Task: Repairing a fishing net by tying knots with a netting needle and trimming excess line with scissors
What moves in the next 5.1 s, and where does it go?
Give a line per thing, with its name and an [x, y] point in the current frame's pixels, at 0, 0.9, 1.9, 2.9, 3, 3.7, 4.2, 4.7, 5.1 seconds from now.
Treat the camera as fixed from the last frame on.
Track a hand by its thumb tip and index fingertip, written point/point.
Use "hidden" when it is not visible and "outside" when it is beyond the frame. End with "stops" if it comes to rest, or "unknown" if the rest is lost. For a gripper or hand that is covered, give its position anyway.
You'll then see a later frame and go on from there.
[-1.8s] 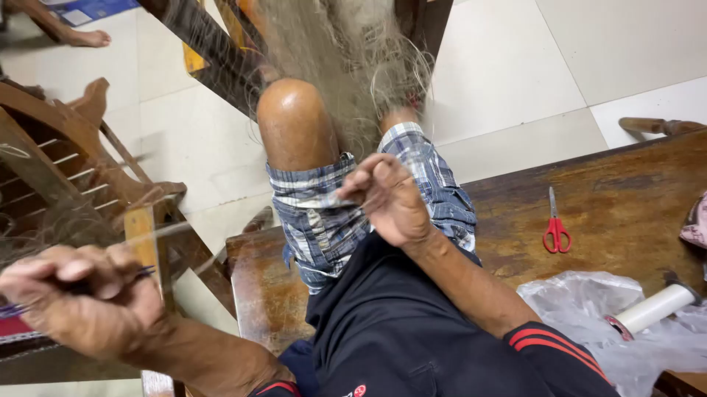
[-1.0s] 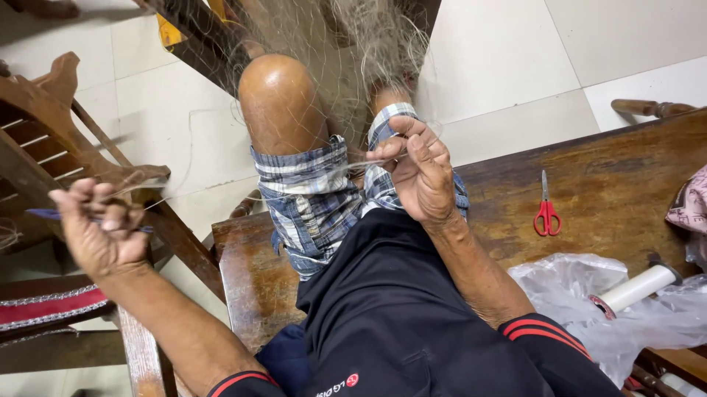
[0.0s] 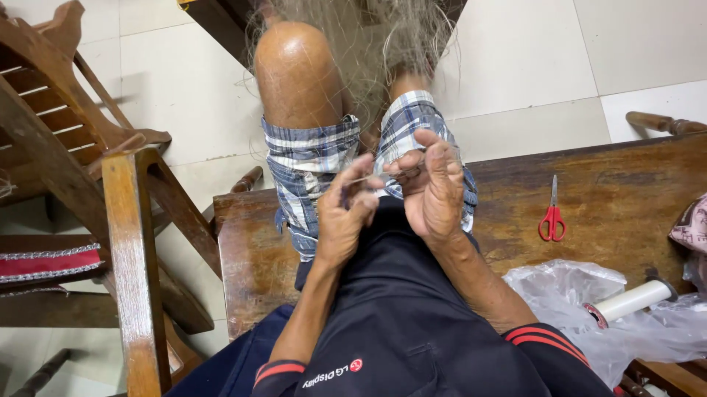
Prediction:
blue netting needle: [346, 194] [263, 204] [193, 208] [203, 231] [216, 227] [349, 197] [340, 202] [329, 204] [314, 197]
nylon fishing net: [359, 53] [353, 60] [363, 63] [368, 70] [366, 72] [366, 67] [368, 64] [364, 62] [354, 48]
left hand: [381, 196]/[368, 160] [260, 183]/[272, 170] [163, 191]/[153, 163] [202, 201]/[204, 194] [235, 197]/[235, 187] [362, 192]/[348, 161] [352, 197]/[342, 178] [348, 196]/[335, 171] [323, 191]/[316, 175]
right hand: [436, 150]/[420, 135] [429, 149]/[410, 136] [455, 138]/[430, 127] [439, 149]/[421, 140] [437, 150]/[419, 140] [468, 154]/[470, 129] [478, 147]/[479, 131] [444, 149]/[435, 133] [443, 149]/[441, 149]

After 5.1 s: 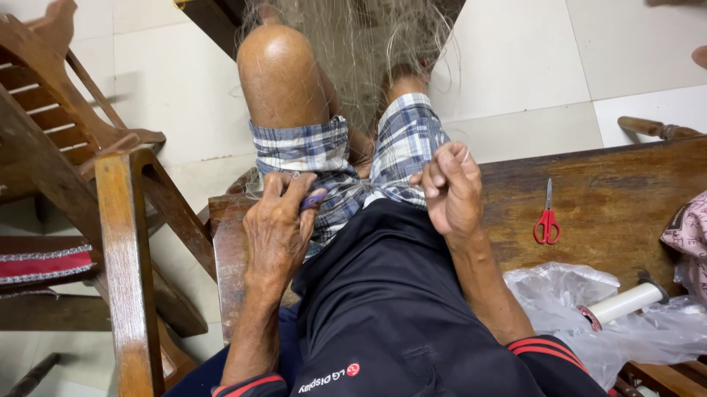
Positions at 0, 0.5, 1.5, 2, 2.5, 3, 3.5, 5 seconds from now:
blue netting needle: [313, 201] [258, 243] hidden hidden hidden [70, 213] [60, 205] [2, 208]
nylon fishing net: [353, 53] outside outside outside outside outside outside [338, 19]
left hand: [322, 195]/[315, 178] [273, 224]/[277, 199] unknown
right hand: [441, 153]/[439, 154] [420, 183]/[410, 184] [360, 191]/[352, 189] [406, 156]/[397, 157] [434, 142]/[426, 144] [539, 109]/[531, 107] [516, 108]/[509, 104] [504, 132]/[504, 132]

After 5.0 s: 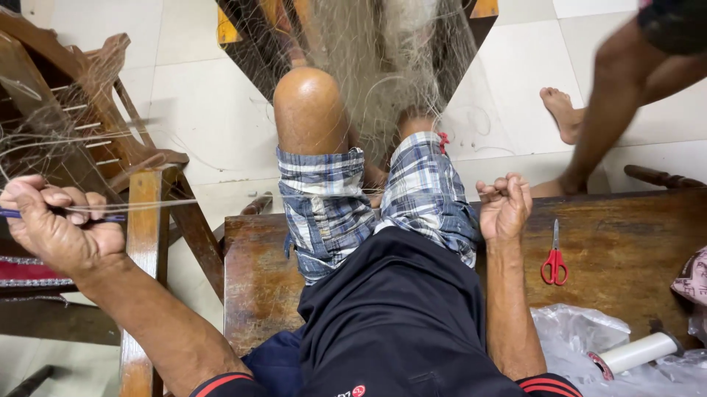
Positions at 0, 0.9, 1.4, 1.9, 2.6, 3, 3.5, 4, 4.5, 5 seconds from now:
blue netting needle: [55, 216] [53, 204] [79, 197] hidden hidden hidden [353, 254] [166, 263] [161, 243] [238, 216]
nylon fishing net: [365, 72] [367, 43] [373, 28] [377, 24] outside [392, 1] [405, 18] [380, 64] [373, 97] [375, 108]
left hand: [13, 181]/[39, 186] [16, 168]/[26, 176] [82, 176]/[85, 171] [80, 110]/[92, 116] [235, 215]/[241, 205] [435, 274]/[451, 270] [361, 246]/[374, 233] [148, 242]/[170, 235] [146, 218]/[171, 214] [233, 190]/[249, 187]
right hand: [511, 176]/[511, 176] [548, 163]/[539, 166] [593, 168]/[586, 175] [596, 204]/[608, 214] [542, 201]/[547, 199] [506, 217]/[516, 215] [440, 241]/[447, 232] [493, 186]/[497, 185] [505, 181]/[506, 178] [493, 175]/[493, 172]

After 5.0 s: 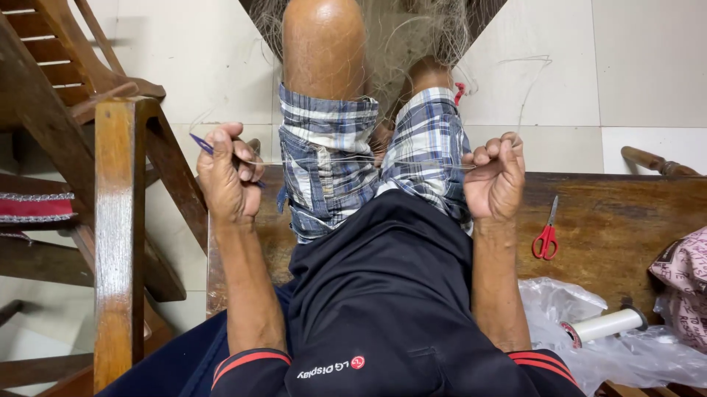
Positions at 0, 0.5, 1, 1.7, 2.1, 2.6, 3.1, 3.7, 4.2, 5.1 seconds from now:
blue netting needle: [224, 159] [242, 152] [259, 137] [258, 157] [241, 181] [206, 178] [274, 219] [396, 211] [357, 188] [376, 176]
red-handled scissors: [548, 234] [548, 234] [548, 234] [548, 234] [548, 231] [548, 229] [539, 247] [494, 197] [396, 196] [387, 153]
nylon fishing net: [392, 46] [396, 49] [405, 53] [400, 59] [394, 62] [395, 65] [392, 64] [405, 73] [408, 66] [403, 67]
left hand: [219, 128]/[238, 126] [233, 124]/[247, 120] [260, 113]/[271, 115] [240, 119]/[268, 120] [222, 143]/[252, 148] [221, 159]/[223, 171] [301, 198]/[303, 194] [428, 204]/[423, 180] [375, 172]/[372, 191] [396, 159]/[387, 175]
right hand: [508, 140]/[508, 137] [477, 124]/[478, 117] [461, 128]/[463, 121] [476, 152]/[485, 136] [523, 188]/[543, 179] [535, 227]/[552, 216] [535, 241]/[539, 244] [489, 193]/[503, 177] [406, 212]/[427, 193] [372, 203]/[382, 179]

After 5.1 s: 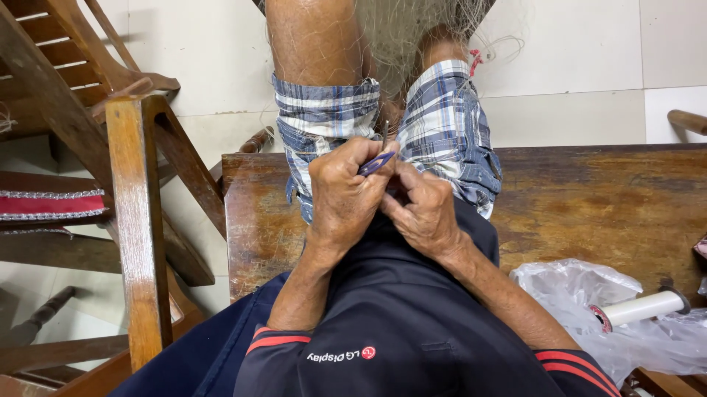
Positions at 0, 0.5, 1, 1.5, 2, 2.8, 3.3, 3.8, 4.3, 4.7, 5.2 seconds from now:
blue netting needle: [373, 165] [318, 154] [308, 148] [306, 144] [305, 145] [268, 140] [346, 154] [313, 124] [291, 107] stops
red-handled scissors: [387, 138] [366, 181] [358, 152] [353, 132] [353, 128] [438, 130] [458, 103] [397, 84] [416, 77] [416, 82] [395, 162]
nylon fishing net: [398, 42] [401, 34] [396, 28] [397, 27] [398, 25] [398, 36] [398, 42] [391, 40] [390, 36] [390, 40] [386, 42]
left hand: [393, 146]/[385, 163] [344, 128]/[345, 135] [328, 127]/[327, 137] [328, 125]/[327, 139] [328, 124]/[328, 140] [293, 114]/[295, 120] [351, 140]/[351, 129] [334, 113]/[318, 100] [342, 104]/[274, 59] [342, 107]/[266, 56] [342, 107]/[264, 59]
right hand: [374, 192]/[384, 165] [348, 206]/[360, 176] [341, 173]/[351, 157] [335, 153]/[347, 138] [333, 149]/[344, 137] [401, 148]/[421, 127] [411, 117]/[433, 96] [379, 95]/[399, 68] [393, 93]/[410, 69] [394, 101]/[409, 73] [378, 190]/[381, 168]

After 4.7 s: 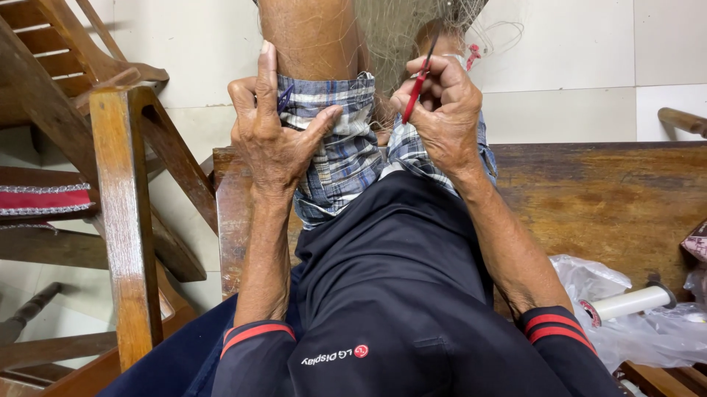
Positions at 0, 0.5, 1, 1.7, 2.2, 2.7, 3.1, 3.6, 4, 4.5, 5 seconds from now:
blue netting needle: [284, 101] [284, 102] [289, 101] [308, 99] stops
red-handled scissors: [420, 79] [397, 160] [376, 156] [389, 154] [392, 159] [388, 147] [382, 142] [379, 138] [376, 136] [376, 136] [387, 138]
nylon fishing net: [392, 35] [388, 37] [382, 39] [374, 38] [373, 34] stops
left hand: [341, 104]/[264, 49] [342, 103]/[262, 53] [347, 100]/[265, 50] [361, 99]/[283, 52] [365, 99]/[284, 51] [365, 99]/[284, 50] [363, 99]/[283, 51] stops
right hand: [394, 98]/[411, 69] [377, 188]/[380, 166] [358, 178]/[362, 165] [376, 175]/[370, 162] [378, 178]/[373, 166] [373, 163]/[371, 154] [363, 160]/[366, 149] [360, 158]/[366, 148] [357, 156]/[364, 147] [358, 155]/[362, 147] [368, 149]/[369, 148]

